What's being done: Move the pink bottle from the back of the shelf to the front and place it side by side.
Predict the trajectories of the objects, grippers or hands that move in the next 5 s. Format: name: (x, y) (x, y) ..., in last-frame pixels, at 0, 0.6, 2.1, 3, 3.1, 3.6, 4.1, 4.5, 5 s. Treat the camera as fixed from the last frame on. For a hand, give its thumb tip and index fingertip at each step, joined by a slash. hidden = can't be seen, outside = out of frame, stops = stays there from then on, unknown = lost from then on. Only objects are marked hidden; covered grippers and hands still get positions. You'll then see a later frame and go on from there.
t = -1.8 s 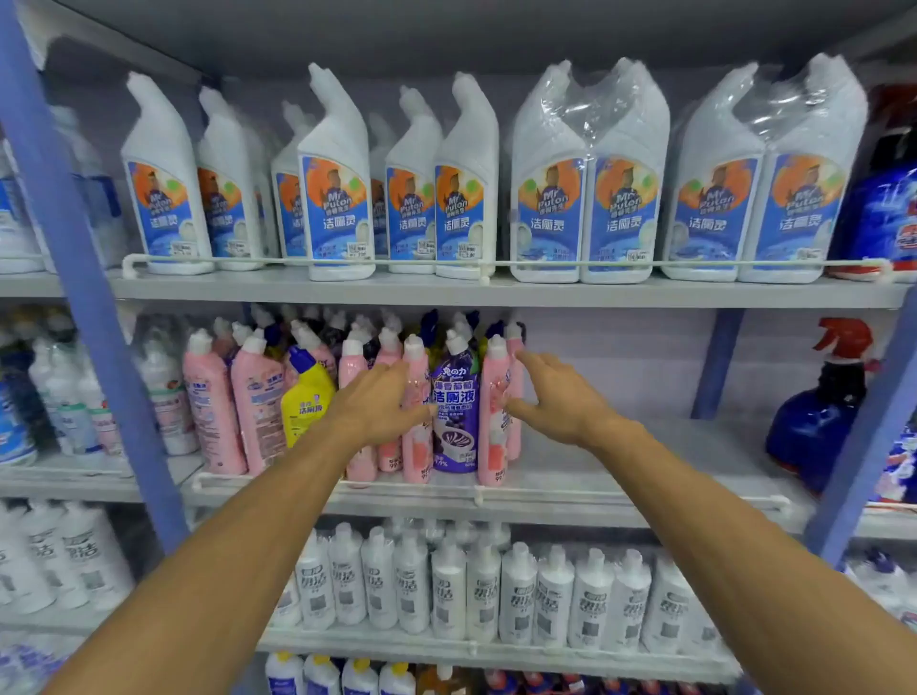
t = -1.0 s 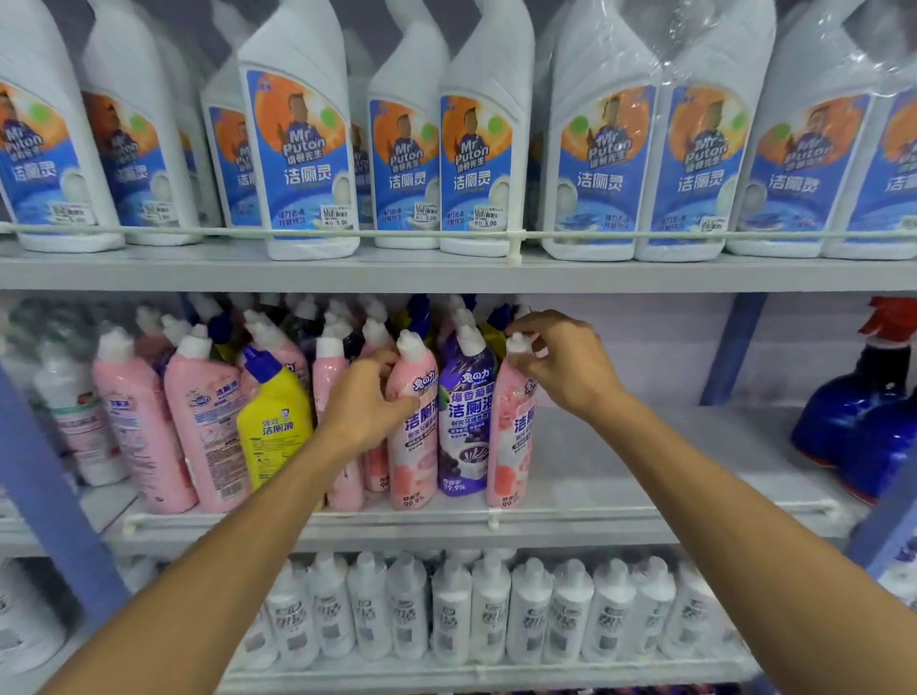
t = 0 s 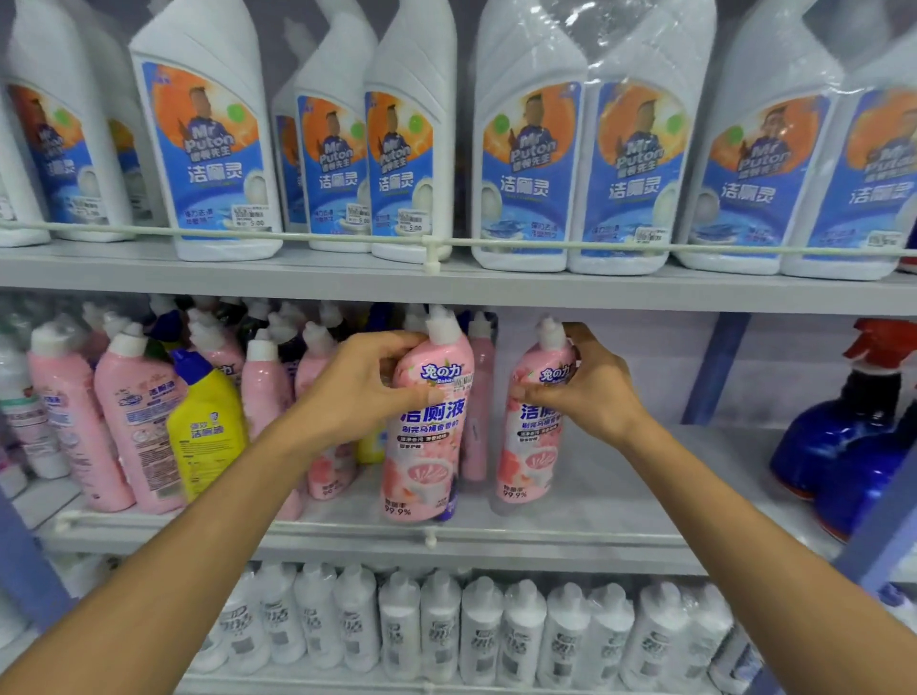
pink toilet cleaner bottle: (428, 420) (600, 428) (623, 380) (630, 367) stops
pink toilet cleaner bottle: (534, 417) (670, 431) (685, 380) (685, 371) stops
pink toilet cleaner bottle: (269, 416) (269, 416) (269, 416) (269, 416) (269, 416) (278, 430) (279, 432) (289, 435) (438, 445)
pink toilet cleaner bottle: (324, 413) (324, 413) (324, 413) (324, 413) (324, 413) (324, 413) (335, 423) (357, 420) (511, 434)
left hand: (440, 399)/(443, 358) (605, 432)/(589, 382) (621, 410)/(605, 382) (392, 440)/(367, 402) (324, 430)/(304, 396) (286, 398)/(254, 360) (278, 413)/(264, 369) (292, 420)/(284, 358) (441, 418)/(436, 363)
right hand: (515, 391)/(546, 338) (652, 427)/(687, 371) (677, 411)/(692, 387) (492, 410)/(493, 355) (475, 401)/(476, 343) (306, 380)/(305, 313) (313, 367)/(331, 349) (329, 378)/(356, 361) (496, 393)/(508, 359)

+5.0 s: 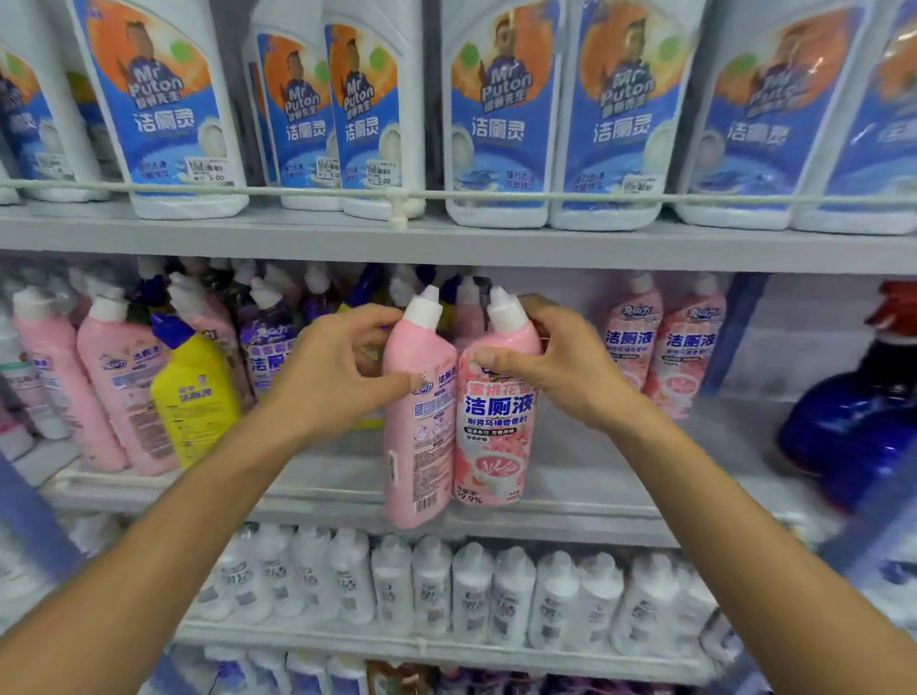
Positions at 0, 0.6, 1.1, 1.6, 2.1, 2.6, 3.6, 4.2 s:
pink toilet cleaner bottle: (420, 413) (573, 398) (622, 389) (635, 370) (628, 367) (632, 357) (645, 351) (645, 351)
pink toilet cleaner bottle: (497, 403) (622, 404) (681, 394) (708, 383) (707, 375) (701, 362) stops
left hand: (418, 384)/(415, 327) (583, 377)/(560, 328) (663, 398)/(612, 338) (673, 372)/(611, 339) (657, 407)/(606, 371) (644, 405)/(619, 374) (601, 395)/(572, 351) (391, 406)/(367, 368)
right hand: (475, 359)/(492, 324) (611, 377)/(627, 334) (689, 387)/(696, 356) (700, 402)/(719, 373) (684, 406)/(717, 379) (681, 396)/(707, 361) (695, 396)/(715, 375) (504, 379)/(511, 331)

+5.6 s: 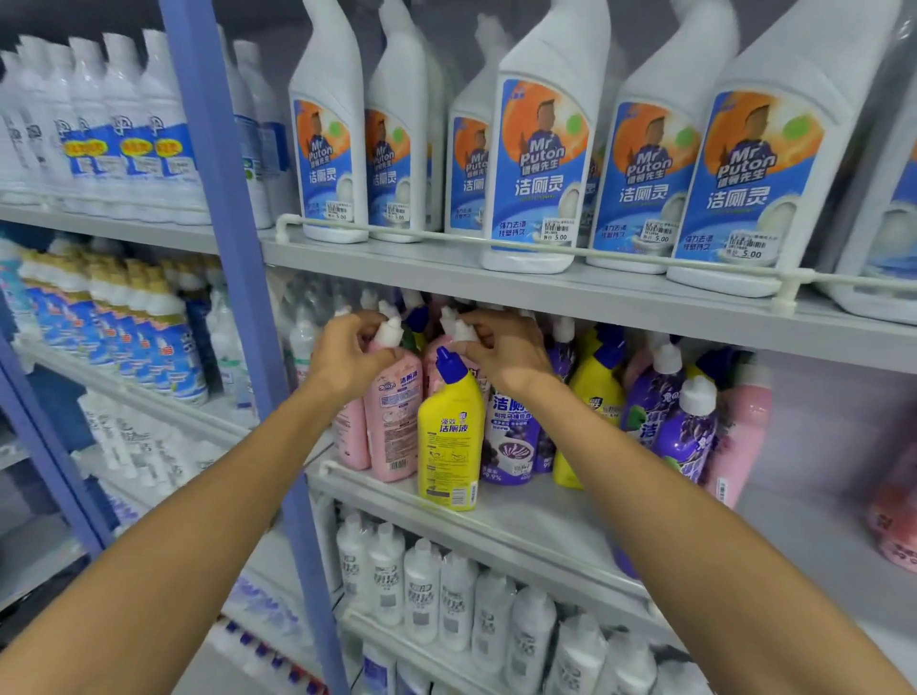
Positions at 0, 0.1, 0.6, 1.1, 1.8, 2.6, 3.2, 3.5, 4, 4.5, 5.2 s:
pink toilet cleaner bottle: (393, 403) (388, 400) (382, 402) (400, 412) (364, 415) outside outside outside outside outside outside
pink toilet cleaner bottle: (458, 365) (465, 368) (470, 376) (492, 426) (535, 454) outside outside outside outside outside outside
left hand: (401, 355)/(388, 329) (394, 348)/(379, 320) (391, 345)/(379, 315) (412, 380)/(401, 345) (373, 384)/(367, 344) (852, 505)/(827, 442) outside outside outside outside outside
right hand: (449, 343)/(454, 323) (450, 339)/(459, 321) (455, 335)/(463, 329) (484, 348)/(496, 329) (517, 422)/(545, 387) outside outside outside outside outside outside

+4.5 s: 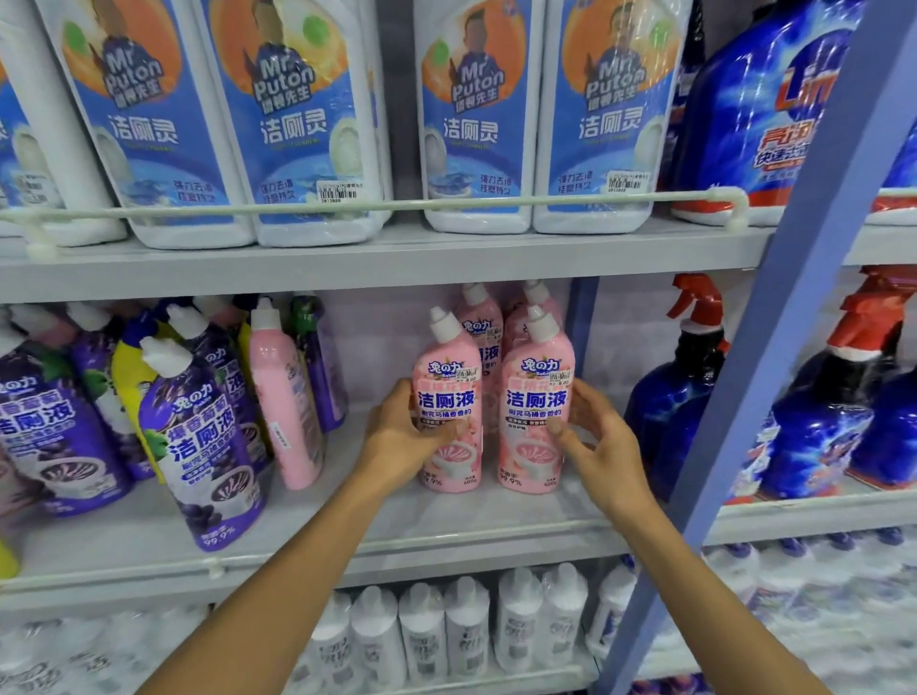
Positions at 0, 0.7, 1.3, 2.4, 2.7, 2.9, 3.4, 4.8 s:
pink toilet cleaner bottle: (449, 404) (475, 376) (478, 374) (475, 351) stops
pink toilet cleaner bottle: (536, 404) (541, 373) (536, 372) hidden hidden hidden hidden hidden
pink toilet cleaner bottle: outside outside outside outside outside outside outside (54, 442)
left hand: (469, 428)/(438, 396) (488, 406)/(459, 384) (479, 412)/(457, 388) outside outside outside outside outside
right hand: (541, 431)/(560, 390) (543, 406)/(558, 376) (539, 412)/(560, 373) outside outside outside outside outside

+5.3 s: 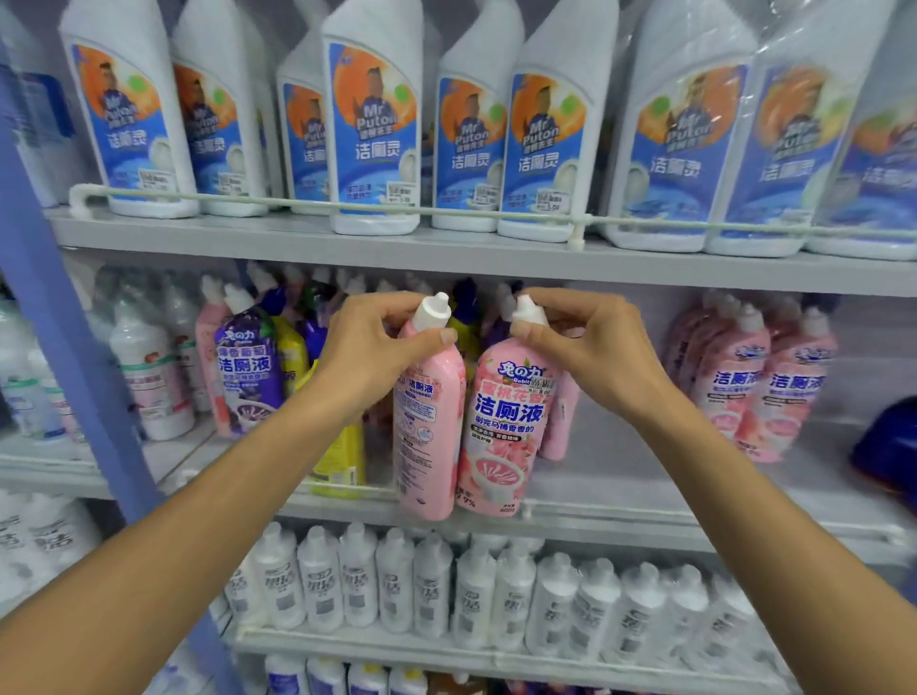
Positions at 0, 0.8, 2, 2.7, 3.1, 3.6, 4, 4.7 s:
pink toilet cleaner bottle: (428, 410) (777, 417) (744, 419) (772, 423) (757, 417) (745, 411) (739, 399) (739, 391)
pink toilet cleaner bottle: (506, 411) (873, 426) (847, 428) (833, 428) (828, 426) (819, 419) (804, 404) (801, 397)
left hand: (455, 333)/(446, 313) (818, 348)/(779, 332) (778, 434)/(719, 405) (821, 444)/(746, 396) (787, 456)/(729, 405) (764, 460)/(717, 421) (758, 447)/(711, 418) (757, 446)/(710, 414)
right hand: (517, 329)/(516, 311) (879, 346)/(867, 323) (822, 423)/(863, 383) (817, 447)/(835, 418) (816, 452)/(838, 414) (811, 459)/(842, 428) (799, 444)/(823, 415) (798, 445)/(820, 415)

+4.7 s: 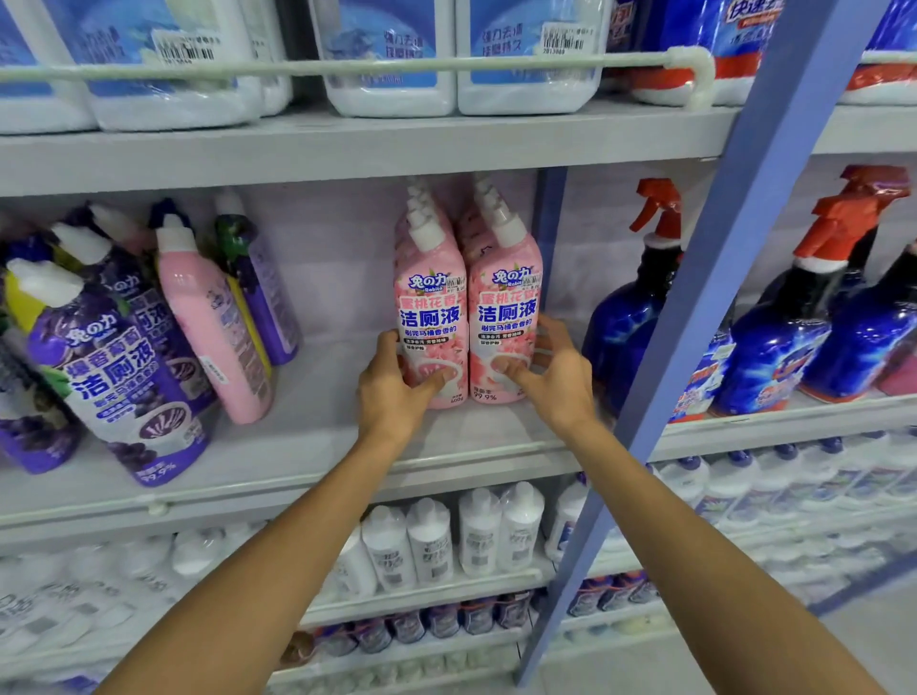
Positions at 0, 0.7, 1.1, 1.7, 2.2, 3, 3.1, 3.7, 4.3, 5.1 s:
purple toilet cleaner bottle: (26, 408) (26, 408) (26, 408) outside outside outside outside outside outside outside
left hand: (454, 374)/(411, 345) (142, 490)/(139, 405) outside outside outside outside outside outside outside outside
right hand: (495, 366)/(530, 326) (219, 436)/(255, 357) outside outside outside outside outside outside outside outside

